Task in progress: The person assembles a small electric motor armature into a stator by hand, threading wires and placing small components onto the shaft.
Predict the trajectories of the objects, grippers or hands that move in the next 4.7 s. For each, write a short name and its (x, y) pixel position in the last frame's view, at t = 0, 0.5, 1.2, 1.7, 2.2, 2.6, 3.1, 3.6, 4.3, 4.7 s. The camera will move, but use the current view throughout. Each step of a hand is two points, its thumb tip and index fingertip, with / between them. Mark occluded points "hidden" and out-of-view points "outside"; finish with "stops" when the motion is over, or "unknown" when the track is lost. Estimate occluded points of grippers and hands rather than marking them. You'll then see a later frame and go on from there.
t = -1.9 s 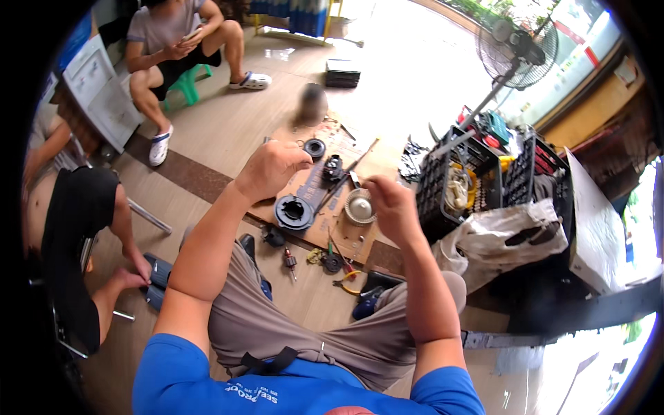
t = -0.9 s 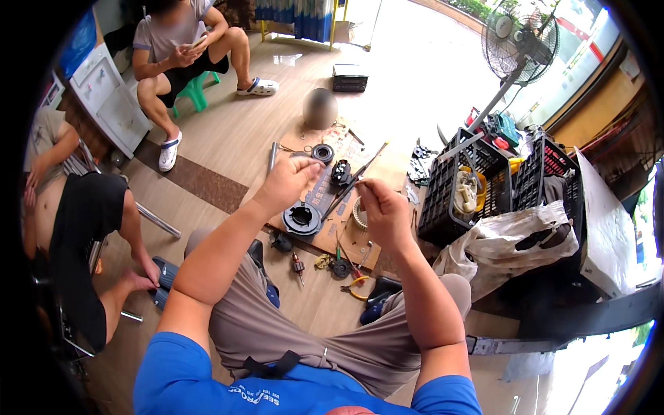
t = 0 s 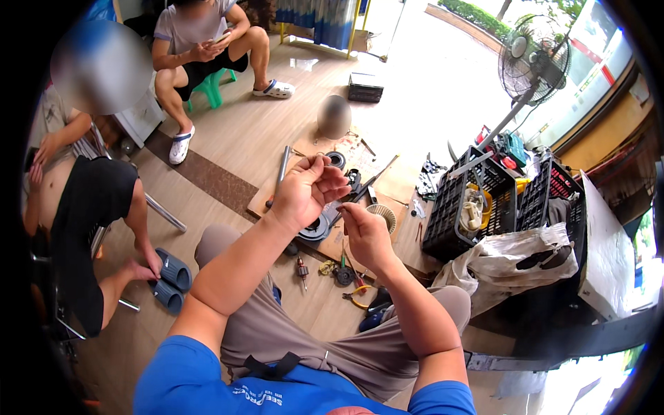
thin copper wire: (331, 195) (335, 201) (363, 211) (358, 210) (352, 193) (348, 195) (351, 201) (333, 196) (330, 204) (359, 217)
left hand: (318, 159)/(327, 162) (331, 171)/(336, 177) (359, 216)/(361, 222) (355, 215)/(358, 214) (349, 189)/(352, 198) (346, 188)/(355, 196) (348, 193)/(359, 203) (318, 164)/(330, 172) (322, 164)/(326, 178) (357, 216)/(352, 230)
right hand: (345, 213)/(343, 209) (344, 228)/(346, 227) (368, 215)/(373, 212) (367, 217)/(366, 211) (360, 214)/(360, 199) (353, 219)/(350, 195) (352, 211)/(350, 203) (344, 217)/(344, 211) (342, 231)/(344, 229) (360, 225)/(369, 223)

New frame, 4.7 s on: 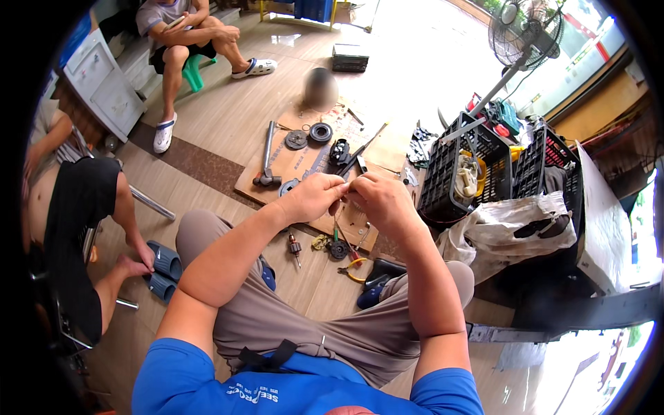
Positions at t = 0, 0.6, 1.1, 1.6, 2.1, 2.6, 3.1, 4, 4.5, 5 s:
thin copper wire: (349, 187) (355, 185) (348, 166) (341, 162) (330, 156) (318, 156) (305, 170) (350, 181) (355, 192) (355, 182)
left hand: (346, 186)/(341, 201) (352, 190)/(350, 195) (347, 168)/(348, 180) (338, 153)/(359, 162) (320, 147)/(348, 153) (309, 141)/(338, 149) (277, 125)/(302, 134) (351, 177)/(347, 194) (357, 197)/(349, 213) (351, 188)/(356, 197)
right hand: (350, 195)/(359, 192) (365, 188)/(368, 183) (363, 177)/(358, 169) (352, 178)/(347, 166) (343, 186)/(337, 160) (335, 189)/(325, 167) (323, 191)/(322, 187) (349, 201)/(351, 199) (366, 194)/(363, 189) (366, 184)/(371, 179)

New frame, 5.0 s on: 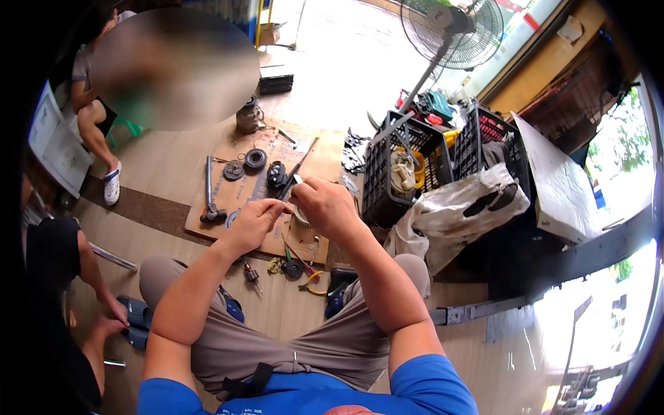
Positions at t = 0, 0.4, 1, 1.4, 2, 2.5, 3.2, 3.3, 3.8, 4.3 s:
thin copper wire: (287, 201) (276, 194) (261, 188) (259, 189) (246, 191) (262, 207) (284, 208) (286, 201) (261, 190) (250, 194)
left hand: (285, 208)/(292, 216) (269, 190)/(276, 204) (255, 182)/(278, 187) (251, 179)/(273, 185) (223, 165)/(244, 168) (252, 179)/(256, 198) (283, 213)/(288, 224) (280, 208)/(286, 219) (258, 185)/(274, 194) (245, 182)/(267, 188)
right hand: (298, 201)/(301, 196) (281, 199)/(285, 198) (270, 214)/(263, 193) (270, 214)/(260, 194) (263, 212)/(264, 210) (277, 225)/(282, 221) (291, 210)/(294, 205) (293, 204)/(298, 201) (272, 213)/(268, 196) (257, 212)/(252, 199)

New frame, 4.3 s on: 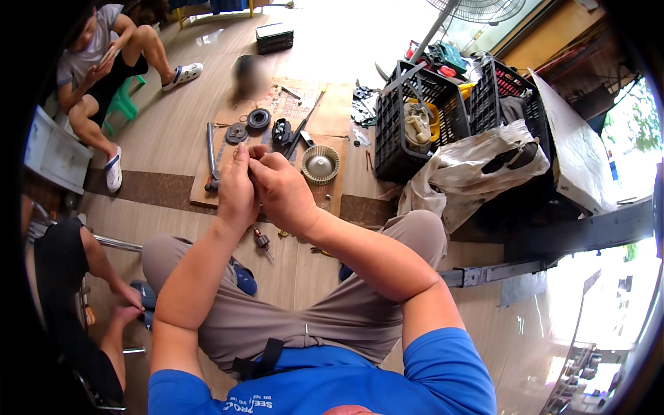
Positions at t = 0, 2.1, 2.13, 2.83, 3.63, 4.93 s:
thin copper wire: (246, 157) (283, 181) (283, 180) (264, 156) (224, 170) (276, 167)
left hand: (240, 144)/(265, 148) (289, 188)/(284, 189) (290, 189)/(284, 189) (254, 150)/(268, 167) (197, 133)/(215, 145) (278, 171)/(281, 186)
right hand: (254, 176)/(247, 163) (291, 182)/(294, 179) (291, 183)/(295, 180) (274, 169)/(269, 156) (251, 191)/(252, 187) (285, 171)/(291, 167)

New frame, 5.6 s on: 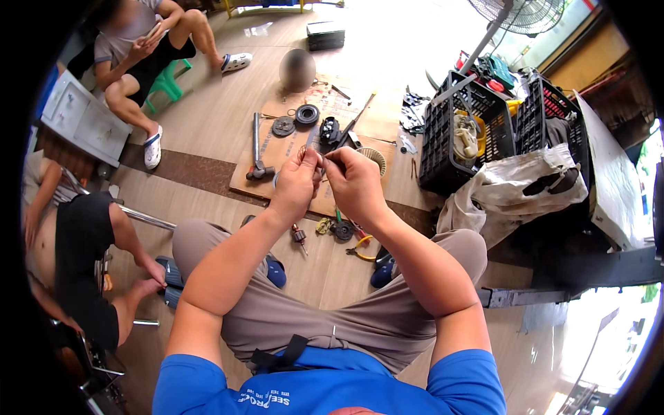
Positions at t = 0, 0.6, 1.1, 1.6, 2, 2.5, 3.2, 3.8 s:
thin copper wire: (313, 154) (312, 155) (306, 148) (299, 152) (287, 168) (296, 171) (313, 158) (307, 161)
left hand: (310, 148)/(318, 162) (316, 150)/(329, 162) (310, 147)/(329, 154) (276, 128)/(300, 139) (258, 120)/(282, 134) (259, 122)/(280, 146) (291, 133)/(315, 139) (288, 139)/(303, 141)
right hand: (326, 160)/(328, 161) (323, 166)/(324, 165) (318, 174)/(309, 152) (314, 169)/(313, 161) (302, 183)/(304, 179) (309, 183)/(307, 184) (322, 166)/(318, 164) (319, 179)/(313, 173)

